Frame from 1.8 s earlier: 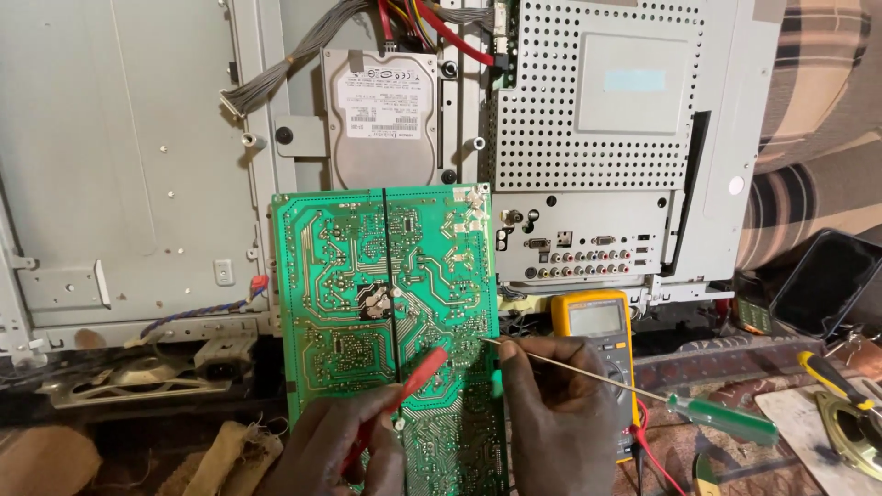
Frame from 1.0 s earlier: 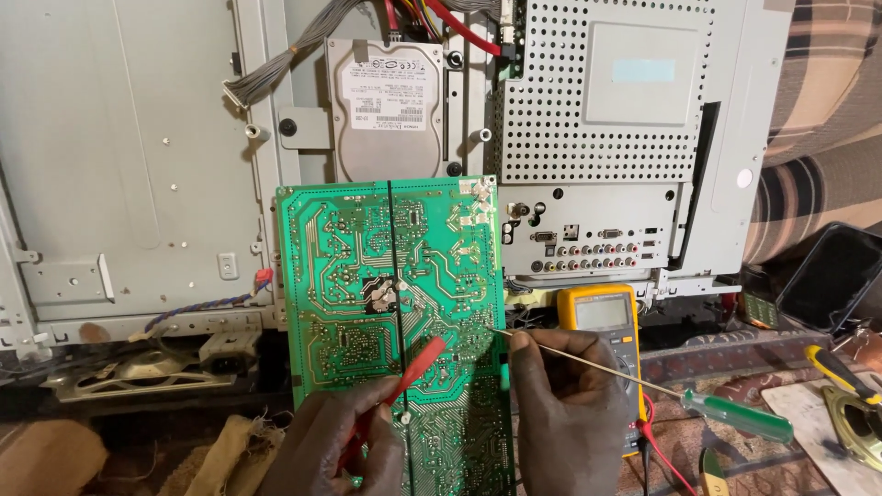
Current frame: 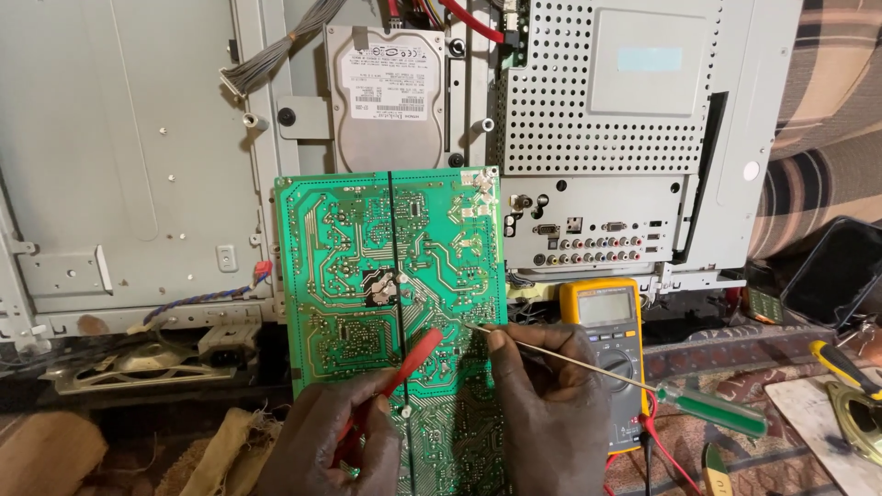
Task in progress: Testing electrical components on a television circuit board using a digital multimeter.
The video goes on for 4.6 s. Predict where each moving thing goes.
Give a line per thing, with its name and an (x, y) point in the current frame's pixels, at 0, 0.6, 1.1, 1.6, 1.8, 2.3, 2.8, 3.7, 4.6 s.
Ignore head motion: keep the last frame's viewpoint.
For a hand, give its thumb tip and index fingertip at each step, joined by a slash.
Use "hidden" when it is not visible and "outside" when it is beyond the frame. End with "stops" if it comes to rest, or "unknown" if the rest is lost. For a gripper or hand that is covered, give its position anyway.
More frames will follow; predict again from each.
green circuit board: (404, 375) (404, 376) (403, 375) (404, 377) (402, 376) (404, 377) (403, 376) (420, 368) (424, 370)
red toothbrush: (387, 389) (386, 389) (385, 389) (384, 384) (398, 379) (477, 462) (248, 396) (251, 410) (255, 407)
green-handled screwdriver: (627, 380) (629, 379) (625, 378) (645, 382) (653, 387) (655, 383) (642, 379) (628, 381) (624, 382)
left hand: (379, 411)/(393, 370) (379, 408)/(389, 370) (379, 407)/(387, 369) (381, 400)/(386, 366) (398, 398)/(405, 362) (467, 475)/(452, 487) (279, 377)/(272, 385) (309, 386)/(303, 371) (312, 392)/(309, 376)
right hand: (496, 337)/(505, 335) (503, 333)/(507, 335) (498, 333)/(503, 334) (510, 330)/(524, 332) (526, 333)/(537, 334) (530, 329)/(539, 330) (521, 331)/(531, 335) (508, 340)/(520, 342) (503, 336)/(519, 337)

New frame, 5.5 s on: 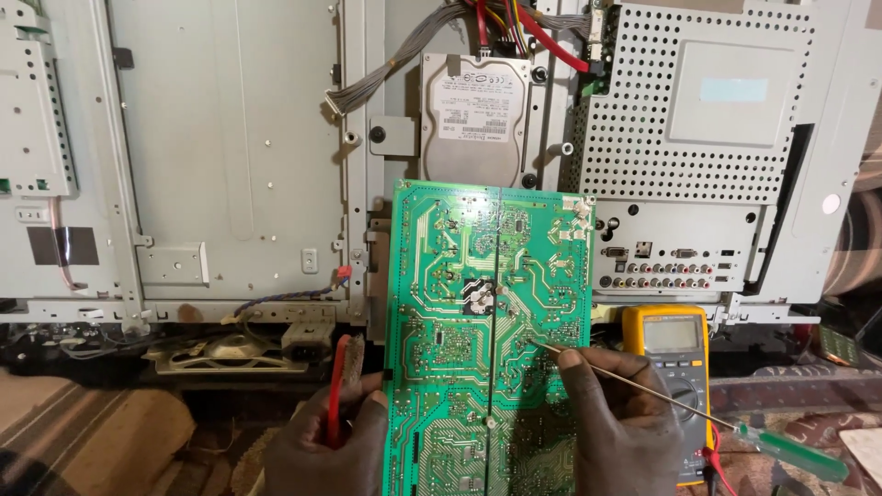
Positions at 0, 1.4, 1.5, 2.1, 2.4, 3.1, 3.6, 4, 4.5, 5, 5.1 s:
green circuit board: (491, 383) (474, 382) (472, 383) (473, 376) (474, 373) (472, 373) (472, 373) (465, 374) (440, 373) stops
red toothbrush: (335, 402) (337, 396) (335, 395) (334, 398) (333, 397) (339, 402) (342, 401) (317, 402) (287, 425) (315, 427) (321, 425)
green-handled screwdriver: (699, 413) (708, 416) (713, 413) (728, 399) (732, 392) (721, 393) (716, 392) (711, 377) (741, 331) (739, 316) (741, 316)
left hand: (380, 398)/(380, 378) (379, 391)/(372, 383) (378, 392)/(370, 384) (372, 392)/(367, 384) (364, 397)/(368, 387) (371, 397)/(373, 410) (375, 394)/(367, 395) (364, 384)/(359, 387) (331, 386)/(333, 429) (343, 379)/(344, 356) (342, 377)/(344, 350)
right hand: (568, 357)/(583, 358) (587, 366)/(597, 368) (593, 364)/(602, 365) (607, 385)/(607, 377) (615, 387)/(607, 382) (606, 390)/(597, 392) (604, 401)/(575, 393) (597, 395)/(575, 404) (583, 369)/(559, 352) (587, 364)/(566, 351) (589, 364)/(568, 351)

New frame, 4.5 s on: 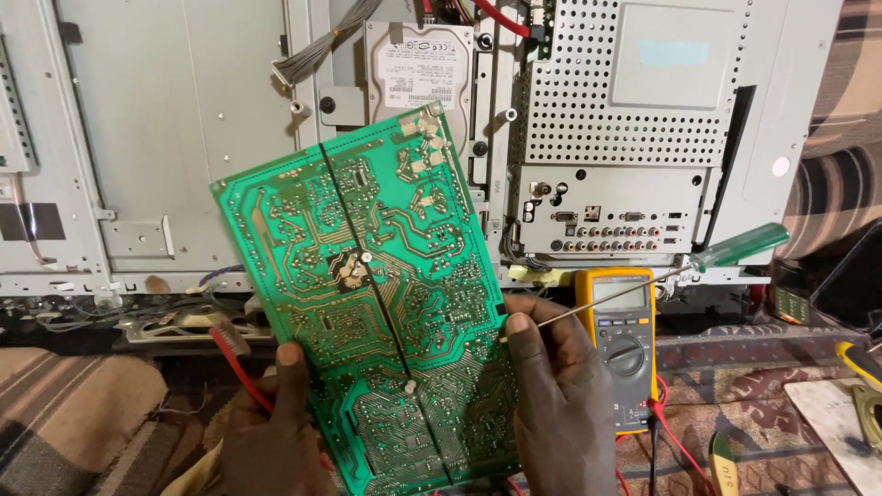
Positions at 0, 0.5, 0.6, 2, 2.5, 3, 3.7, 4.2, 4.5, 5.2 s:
green circuit board: (390, 331) (388, 327) (391, 328) (344, 309) (358, 310) (345, 312) (361, 320) (360, 334) (360, 336) (349, 334)
red toothbrush: (248, 383) (270, 382) (279, 382) (284, 397) (347, 413) (346, 427) (345, 442) (348, 446) (348, 445) (381, 359)
green-handled screwdriver: (659, 280) (658, 265) (659, 266) (642, 292) (643, 337) (596, 397) (577, 394) (610, 378) (632, 380) (629, 375)
left hand: (290, 347)/(295, 388) (294, 336)/(301, 319) (296, 336)/(303, 314) (246, 365)/(287, 329) (313, 384)/(317, 377) unknown
right hand: (517, 320)/(500, 307) (521, 316)/(507, 307) (523, 316)/(508, 306) (526, 327)/(511, 307) (517, 327)/(518, 289) (507, 324)/(513, 287) (508, 328)/(518, 286) (557, 308)/(533, 287) (577, 321)/(535, 310) (538, 310)/(532, 288)

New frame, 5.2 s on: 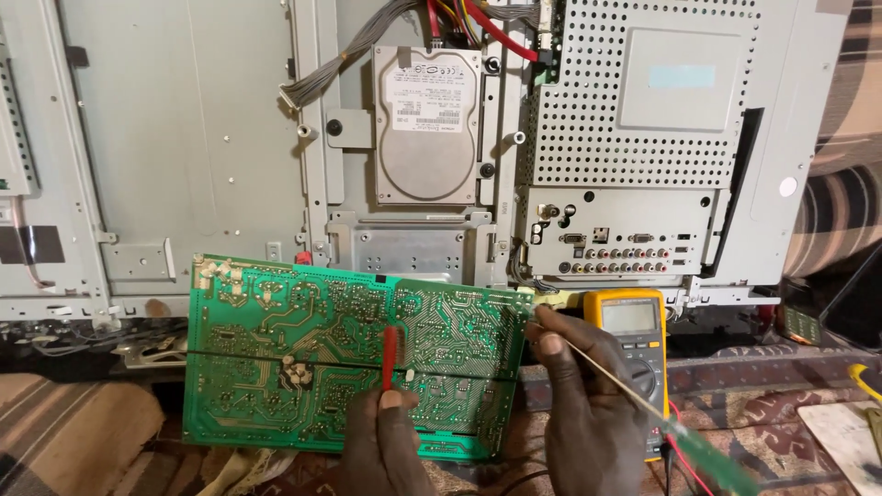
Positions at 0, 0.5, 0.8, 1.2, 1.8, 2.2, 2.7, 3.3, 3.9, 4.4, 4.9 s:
green-handled screwdriver: (648, 409) (648, 363) (632, 371) (623, 373) (614, 368) (608, 367) (606, 375) (578, 421) (576, 444) (576, 430) (569, 445)
left hand: (397, 400)/(410, 388) (411, 395)/(412, 380) (424, 393)/(426, 387) (394, 390)/(410, 379) (382, 389)/(382, 394) (397, 393)/(392, 393) (405, 393)/(399, 395) (406, 394)/(401, 393) (408, 394)/(403, 395) stops
right hand: (551, 339)/(544, 316) (542, 344)/(548, 334) (521, 348)/(534, 340) (508, 350)/(519, 349) (505, 353)/(514, 352) (505, 354)/(515, 354) (503, 356)/(509, 355) (490, 367)/(500, 367) (492, 373)/(507, 378) (494, 366)/(507, 370) (493, 374)/(503, 374)

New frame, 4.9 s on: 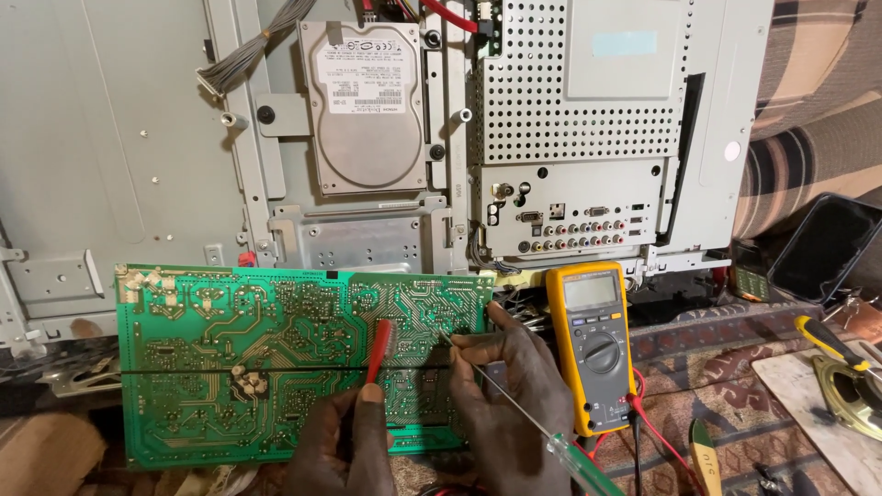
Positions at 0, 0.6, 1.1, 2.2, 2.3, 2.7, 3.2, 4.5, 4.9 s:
green circuit board: (305, 368) (303, 368) (302, 368) (310, 365) (308, 367) (307, 371) (307, 371) (306, 380) (274, 388)
red toothbrush: (369, 382) (369, 382) (376, 382) (399, 354) (410, 356) (469, 465) (453, 487) (354, 487) (354, 487)
green-handled screwdriver: (537, 427) (566, 397) (564, 397) (601, 382) (602, 385) (654, 325) (483, 364) (437, 459) (437, 459)
left hand: (376, 390)/(375, 394) (379, 390)/(379, 397) (384, 389)/(383, 386) (394, 392)/(398, 348) (402, 403)/(407, 353) outside/(468, 467) outside/(458, 490) unknown
right hand: (458, 363)/(467, 362) (465, 350)/(472, 360) (465, 349)/(471, 357) (490, 335)/(507, 344) (491, 335)/(509, 343) (551, 340)/(530, 335) (491, 383)/(473, 368) (479, 359)/(501, 416) (489, 347)/(487, 395)

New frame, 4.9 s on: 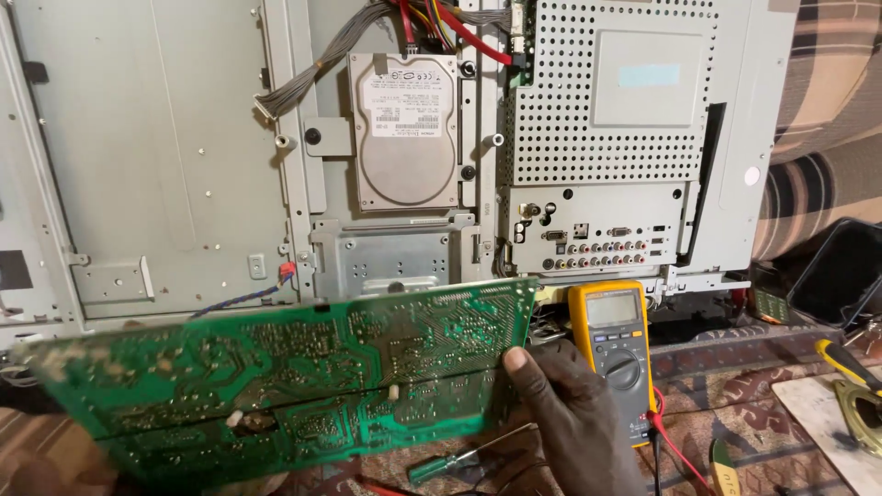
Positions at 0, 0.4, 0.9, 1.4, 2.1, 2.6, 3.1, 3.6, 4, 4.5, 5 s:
green circuit board: (310, 390) (364, 439) (373, 452) (391, 453) (417, 474) (408, 463) (379, 354) (416, 344) (463, 297) (468, 298) (440, 318)
right hand: (512, 358)/(510, 405) (564, 352)/(519, 356) (522, 374)/(498, 374) (540, 379)/(531, 383) (555, 343)/(545, 351) (596, 327)/(538, 338) (545, 319)/(470, 335) (555, 327)/(497, 318) (571, 334)/(510, 326) (569, 327)/(518, 336) (537, 333)/(533, 341)

